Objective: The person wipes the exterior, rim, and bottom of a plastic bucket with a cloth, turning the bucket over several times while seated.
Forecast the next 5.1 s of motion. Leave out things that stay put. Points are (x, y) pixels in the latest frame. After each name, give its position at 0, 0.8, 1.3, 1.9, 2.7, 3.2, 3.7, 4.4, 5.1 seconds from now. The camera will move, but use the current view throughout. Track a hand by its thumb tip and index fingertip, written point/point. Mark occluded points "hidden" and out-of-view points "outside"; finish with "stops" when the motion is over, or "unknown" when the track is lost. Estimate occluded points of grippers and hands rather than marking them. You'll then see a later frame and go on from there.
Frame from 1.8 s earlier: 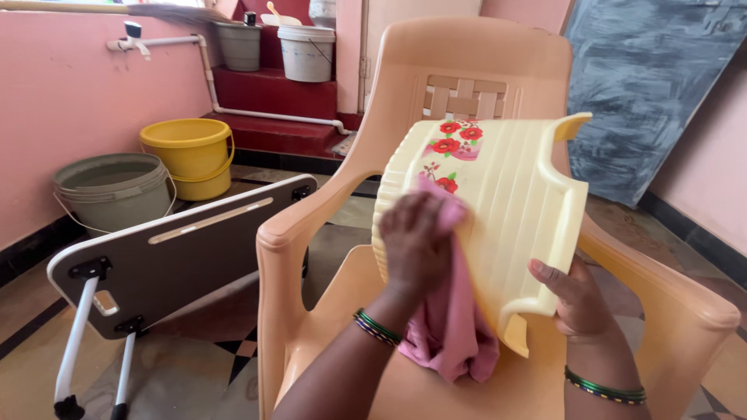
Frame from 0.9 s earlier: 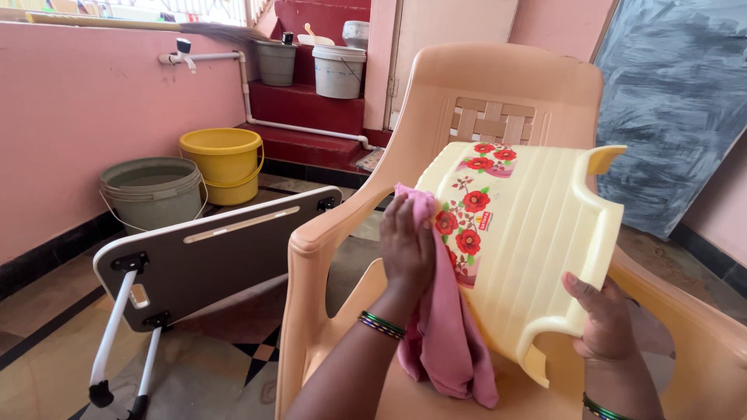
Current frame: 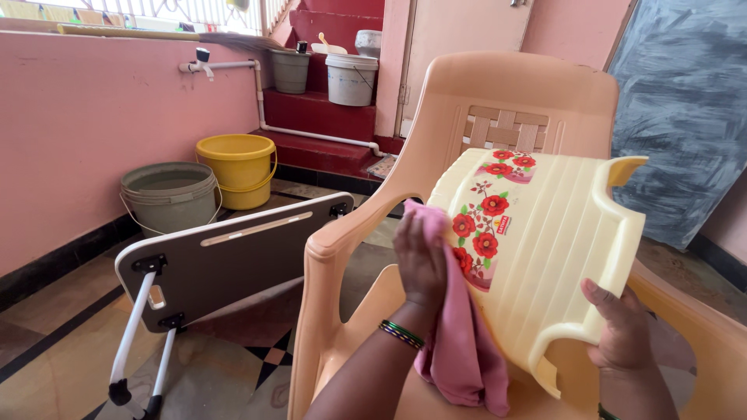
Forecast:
pink cloth: (458, 324) (468, 323) (470, 319) (516, 336) (522, 335) (457, 316) (528, 336) (474, 314) (510, 333)
left hand: (437, 237)/(418, 213) (473, 252)/(463, 222) (484, 269)/(483, 233) (541, 326)/(565, 299) (545, 336)/(570, 310) (434, 239)/(420, 206) (554, 330)/(587, 308) (494, 273)/(493, 234) (545, 323)/(568, 291)
right hand: (590, 284)/(583, 259) (592, 286)/(585, 262) (591, 284)/(580, 260) (595, 287)/(581, 264) (593, 286)/(579, 262) (587, 283)/(575, 260) (595, 289)/(580, 262) (512, 343)/(523, 345) (592, 284)/(543, 273)

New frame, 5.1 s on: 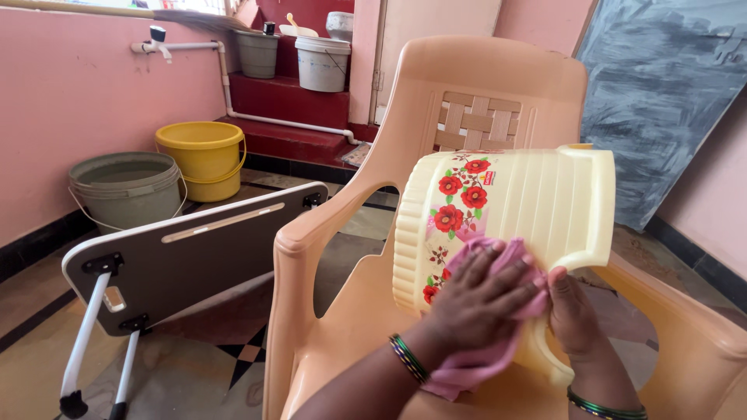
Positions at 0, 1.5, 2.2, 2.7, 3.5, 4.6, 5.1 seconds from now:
cream plastic bucket-shaped stool with red flowers: (504, 233) (495, 226) (493, 228) (502, 230) (491, 241) (487, 234) (493, 238)
pink cloth: (486, 321) (489, 323) (498, 327) (444, 307) (439, 312) (510, 326) (456, 308)
left hand: (520, 309)/(542, 277) (515, 302)/(527, 260) (527, 307)/(540, 267) (446, 238)/(433, 205) (421, 207)/(402, 182) (547, 334)/(554, 286) (475, 245)/(457, 203)
right hand: (564, 269)/(517, 259) (547, 279)/(535, 279) (548, 291)/(535, 259) (538, 300)/(533, 268) (551, 293)/(536, 273) (582, 272)/(562, 265) (569, 284)/(548, 268)

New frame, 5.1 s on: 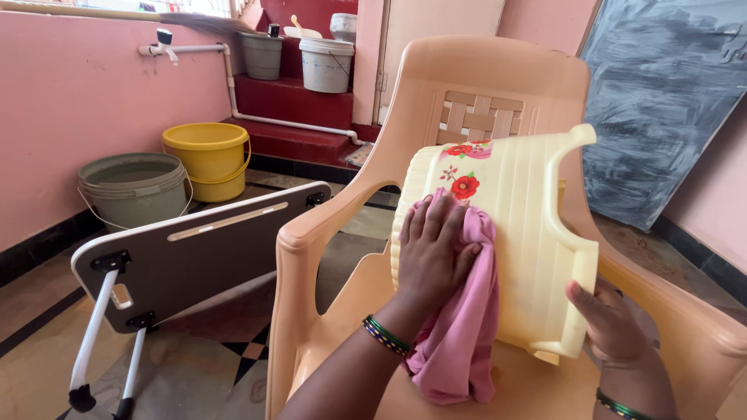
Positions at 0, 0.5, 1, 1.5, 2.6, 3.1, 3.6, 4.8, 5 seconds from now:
cream plastic bucket-shaped stool with red flowers: (496, 239) (489, 236) (498, 237) (500, 222) (510, 244) (498, 230) (498, 234) (496, 222) (499, 217)
pink cloth: (460, 309) (505, 319) (524, 344) (530, 291) (528, 354) (512, 304) (508, 368) (491, 292) (492, 286)
left hand: (477, 247)/(459, 205) (527, 292)/(526, 276) (547, 324)/(573, 293) (566, 208)/(574, 163) (548, 332)/(571, 288) (537, 239)/(539, 187) (529, 355)/(573, 340) (512, 233)/(522, 183) (509, 199)/(502, 157)
right hand: (573, 285)/(552, 269) (588, 264)/(548, 253) (611, 257)/(569, 242) (615, 263)/(579, 226) (617, 259)/(572, 248) (569, 271)/(553, 273) (590, 262)/(564, 262) (585, 269)/(574, 251) (597, 266)/(578, 251)

